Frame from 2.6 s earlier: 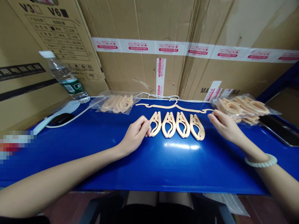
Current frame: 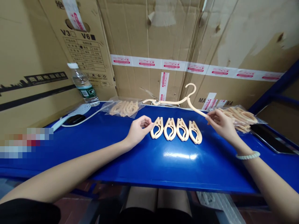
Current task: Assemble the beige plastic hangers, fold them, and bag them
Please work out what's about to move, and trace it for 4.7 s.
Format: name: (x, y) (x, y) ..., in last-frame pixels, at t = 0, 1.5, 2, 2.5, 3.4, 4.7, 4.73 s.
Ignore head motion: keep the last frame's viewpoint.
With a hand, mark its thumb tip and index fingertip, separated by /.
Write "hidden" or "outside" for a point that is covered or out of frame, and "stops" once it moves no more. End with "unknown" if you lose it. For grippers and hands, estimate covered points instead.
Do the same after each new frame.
beige folding plastic hanger: (187, 100) (176, 110) (171, 114) (170, 115) (170, 115) (173, 137) (173, 139)
left hand: (154, 124)/(150, 125) (149, 120)/(144, 109) (157, 127)/(159, 120) (156, 125)/(157, 120) (156, 125)/(158, 120) (157, 126)/(154, 119) (158, 126)/(155, 119)
right hand: (205, 117)/(207, 118) (201, 123)/(202, 123) (198, 127)/(196, 124) (199, 126)/(193, 124) (198, 126)/(193, 123) (196, 127)/(191, 123) (195, 128)/(191, 122)

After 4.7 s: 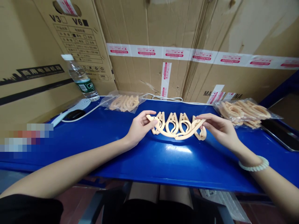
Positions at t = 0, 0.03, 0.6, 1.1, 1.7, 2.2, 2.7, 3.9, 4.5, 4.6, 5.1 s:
beige folding plastic hanger: (176, 134) (175, 136) (175, 136) (176, 135) (179, 133) (180, 133) (194, 123) (215, 130) (203, 120) (199, 116) (195, 110)
beige folding plastic hanger: (158, 123) (158, 123) (158, 123) (158, 123) (158, 123) (158, 123) (158, 123) (160, 124) (153, 117) (154, 114) (156, 107)
beige folding plastic hanger: (172, 124) (172, 124) (172, 124) (172, 124) (172, 124) (172, 124) (172, 124) (174, 125) (166, 117) (166, 113) (167, 105)
beige folding plastic hanger: (185, 124) (185, 124) (185, 124) (185, 124) (185, 124) (185, 124) (185, 124) (185, 124) (180, 118) (176, 115) (173, 109)
beige folding plastic hanger: (200, 129) (200, 129) (200, 129) (200, 129) (200, 129) (200, 129) (200, 129) (201, 131) (190, 119) (187, 115) (183, 109)
left hand: (159, 121)/(156, 114) (160, 122)/(156, 114) (164, 125)/(161, 118) (165, 130)/(164, 116) (168, 142)/(176, 127) (168, 143)/(175, 125) (167, 144)/(174, 124) (178, 155)/(180, 134) (176, 139)/(174, 123) (174, 135)/(173, 119) (171, 122)/(172, 111)
right hand: (202, 123)/(197, 118) (200, 124)/(196, 118) (189, 138)/(185, 132) (187, 143)/(177, 133) (188, 144)/(179, 129) (187, 148)/(178, 129) (200, 133)/(192, 117) (201, 148)/(195, 128) (183, 133)/(181, 118) (180, 128)/(179, 114) (175, 118)/(175, 107)

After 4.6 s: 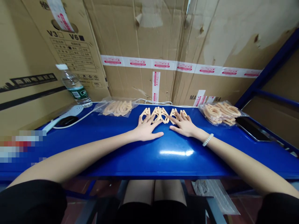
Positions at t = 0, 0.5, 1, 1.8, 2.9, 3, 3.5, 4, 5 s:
beige folding plastic hanger: (184, 116) (181, 111) (177, 111) (177, 111) (177, 111) (177, 111) (180, 113) (188, 121) (177, 155)
beige folding plastic hanger: (145, 116) (147, 110) stops
beige folding plastic hanger: (156, 114) (157, 108) (155, 109) stops
beige folding plastic hanger: (164, 116) (162, 111) stops
beige folding plastic hanger: (174, 116) (171, 111) (168, 111) stops
clear plastic bag: (115, 106) (115, 106) (113, 105) (113, 104) (171, 139) (170, 136) (166, 131) stops
left hand: (164, 133)/(163, 120) (161, 123)/(162, 113) (135, 109)/(137, 102) (127, 108)/(131, 105) (154, 133)/(155, 138) (153, 133)/(155, 137) (160, 142)/(154, 147) (158, 148)/(166, 145) (157, 152)/(167, 147)
right hand: (169, 127)/(168, 115) (165, 119)/(165, 110) (170, 123)/(168, 120) (171, 124)/(168, 121) (178, 115)/(176, 110) (177, 115)/(174, 112) (188, 115)/(178, 108) (196, 121)/(188, 117) (201, 177)/(182, 162)

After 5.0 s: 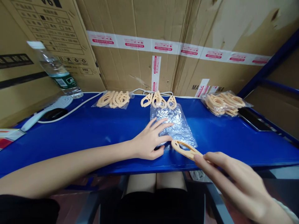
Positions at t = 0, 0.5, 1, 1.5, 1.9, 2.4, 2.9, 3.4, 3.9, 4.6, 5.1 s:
beige folding plastic hanger: (187, 150) (180, 134) (176, 116) (178, 122) stops
beige folding plastic hanger: (171, 103) (171, 103) (171, 103) (172, 103) (177, 106) (198, 119) (171, 136) (158, 125) (156, 122) stops
clear plastic bag: (172, 126) (170, 127) (167, 126) (175, 130) (174, 132) (173, 132) (171, 131) (171, 130) (169, 131) (173, 133) (173, 133)
left hand: (162, 146)/(172, 140) (162, 146)/(171, 140) (162, 146)/(171, 141) (166, 150)/(173, 144) (171, 171)/(174, 152) (169, 170)/(175, 153) (170, 170)/(174, 156) (169, 171)/(174, 157) (170, 170)/(174, 156) (172, 171)/(175, 153) (171, 170)/(175, 153)
right hand: (216, 174)/(194, 158) (186, 152)/(183, 150) (177, 129)/(180, 134) (180, 103)/(171, 98) (185, 107)/(181, 104) (214, 126)/(209, 122) (178, 157)/(171, 150) (167, 147)/(160, 137) (166, 150)/(167, 147) (158, 94)/(153, 94) (170, 93)/(169, 95)

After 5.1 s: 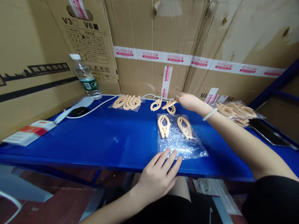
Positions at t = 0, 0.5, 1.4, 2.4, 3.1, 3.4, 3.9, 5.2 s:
beige folding plastic hanger: (170, 105) (203, 143) (186, 129) (184, 125) stops
beige folding plastic hanger: (171, 109) (171, 109) (171, 109) (170, 108) (177, 108) (185, 111) (199, 162) (165, 126)
left hand: (177, 174)/(182, 157) (177, 174)/(182, 158) (177, 175)/(182, 158) (180, 179)/(182, 159) stops
right hand: (178, 100)/(177, 102) (222, 152)/(213, 147) (188, 144)/(185, 144) (177, 105)/(170, 102) (187, 109)/(184, 109) (195, 109)/(191, 108) (228, 203)/(206, 187) (172, 143)/(172, 146)

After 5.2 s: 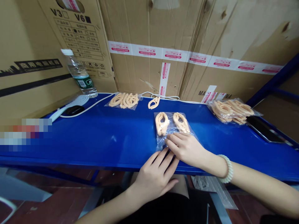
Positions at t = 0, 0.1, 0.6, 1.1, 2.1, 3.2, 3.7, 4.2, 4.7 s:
beige folding plastic hanger: (182, 123) (182, 123) (182, 123) (182, 123) (182, 123) (189, 136) (188, 153) stops
beige folding plastic hanger: (154, 103) (154, 103) (154, 103) (164, 104) (177, 125) (181, 137) (178, 151) (178, 149) (179, 149)
beige folding plastic hanger: (180, 122) (180, 122) (180, 122) (180, 122) (180, 122) (187, 136) (186, 152) stops
beige folding plastic hanger: (162, 124) (162, 124) (162, 124) (162, 124) (162, 124) (164, 133) (159, 146) (160, 144) (162, 145)
beige folding plastic hanger: (161, 123) (161, 123) (161, 123) (161, 123) (161, 123) (162, 133) (158, 145) (159, 144) (160, 145)
clear plastic bag: (175, 132) (173, 133) (178, 135) (177, 135) (172, 133) (178, 141) (175, 152) stops
left hand: (178, 178)/(179, 157) (178, 178)/(179, 156) (179, 178)/(179, 155) (178, 177)/(179, 156) (178, 177)/(179, 156) (159, 151)/(164, 153) (152, 152)/(157, 153) (150, 148)/(155, 152) (155, 171)/(156, 162)
right hand: (170, 141)/(169, 145) (174, 132)/(173, 138) (159, 101)/(152, 100) (171, 102)/(167, 102) (179, 137)/(176, 136) (204, 151)/(204, 155) (199, 159)/(200, 155) (197, 163)/(192, 157) (199, 171)/(193, 163)

